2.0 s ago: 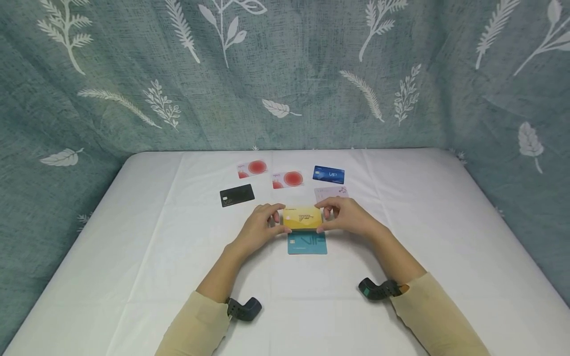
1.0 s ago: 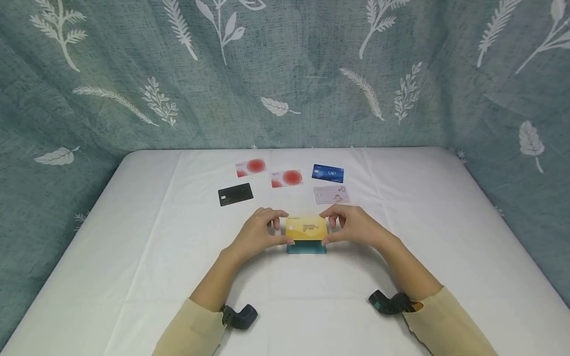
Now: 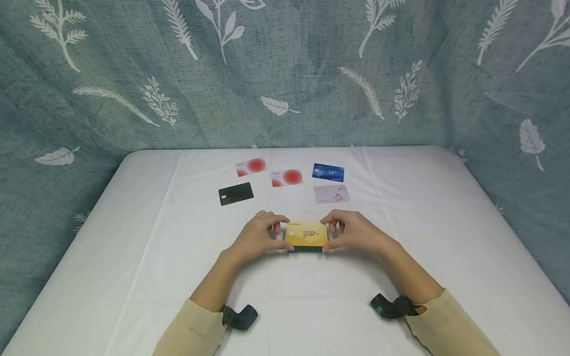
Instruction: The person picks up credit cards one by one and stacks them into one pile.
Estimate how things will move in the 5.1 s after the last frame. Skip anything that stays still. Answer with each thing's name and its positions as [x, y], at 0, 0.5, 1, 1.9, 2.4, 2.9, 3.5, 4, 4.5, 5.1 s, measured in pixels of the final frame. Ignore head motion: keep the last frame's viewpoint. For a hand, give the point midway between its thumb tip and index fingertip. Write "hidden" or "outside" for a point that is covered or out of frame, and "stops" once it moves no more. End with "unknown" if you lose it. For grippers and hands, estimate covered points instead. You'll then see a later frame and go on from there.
right hand: [327, 235] [327, 237] [326, 238] [326, 240] [326, 239] [326, 239] [326, 237] [327, 238] [326, 234] [330, 216]

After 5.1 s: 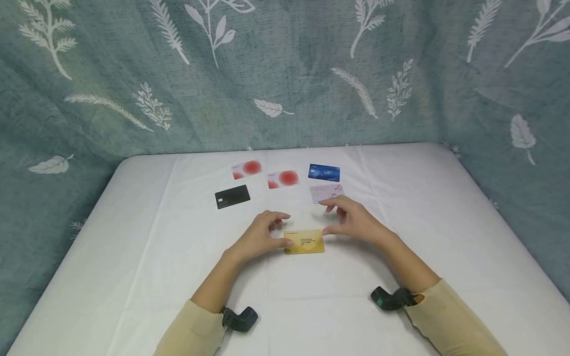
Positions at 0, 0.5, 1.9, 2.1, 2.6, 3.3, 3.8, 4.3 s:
left hand: [298, 228] [300, 213] [321, 195] stops
right hand: [326, 217] [331, 206] [347, 187] [346, 186] [344, 189] stops

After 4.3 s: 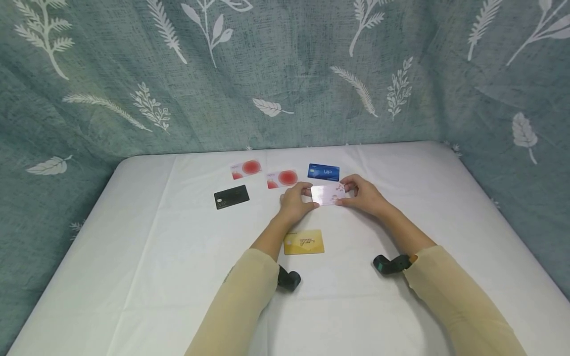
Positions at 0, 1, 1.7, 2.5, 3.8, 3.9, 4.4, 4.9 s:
pale pink floral card: [328, 195] [328, 197] [327, 200] [324, 201] [317, 202] [316, 204] [310, 208] [305, 215]
left hand: [320, 193] [322, 197] [321, 199] [319, 201] [311, 203] [310, 204] [302, 209] [297, 216]
right hand: [343, 191] [342, 198] [341, 201] [339, 202] [335, 205] [335, 205] [329, 210] [325, 217]

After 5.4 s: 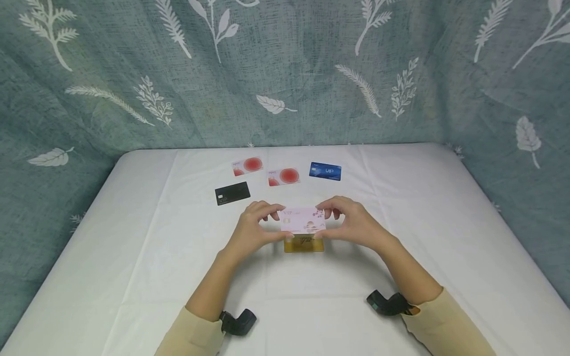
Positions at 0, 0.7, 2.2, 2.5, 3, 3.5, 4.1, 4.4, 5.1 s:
pale pink floral card: [303, 221] [303, 225] [304, 238] stops
left hand: [295, 222] [295, 227] [296, 239] stops
right hand: [322, 222] [323, 228] [323, 239] stops

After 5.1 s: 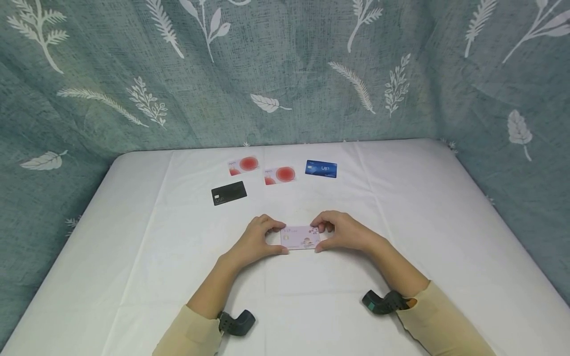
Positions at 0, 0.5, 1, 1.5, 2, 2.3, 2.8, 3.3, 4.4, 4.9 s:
left hand: [293, 237] [293, 236] [290, 229] [283, 218] [274, 211] [265, 206] [247, 197] [227, 186] [223, 186] [226, 191]
right hand: [319, 237] [319, 234] [316, 227] [310, 219] [305, 205] [300, 199] [291, 191] [275, 182] [251, 178] [246, 188]

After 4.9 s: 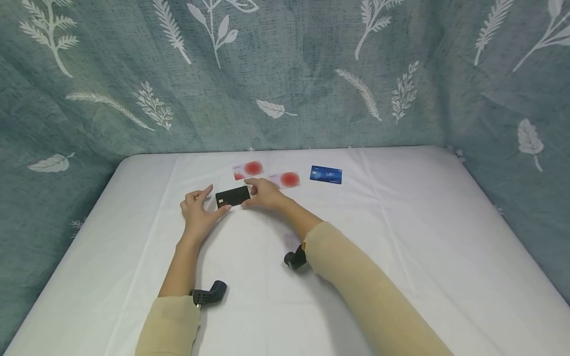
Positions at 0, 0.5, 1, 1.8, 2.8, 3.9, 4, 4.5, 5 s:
right hand: [251, 192] [252, 193] [254, 195] [255, 197] [256, 196] [252, 198] [252, 199] [254, 202] [256, 203]

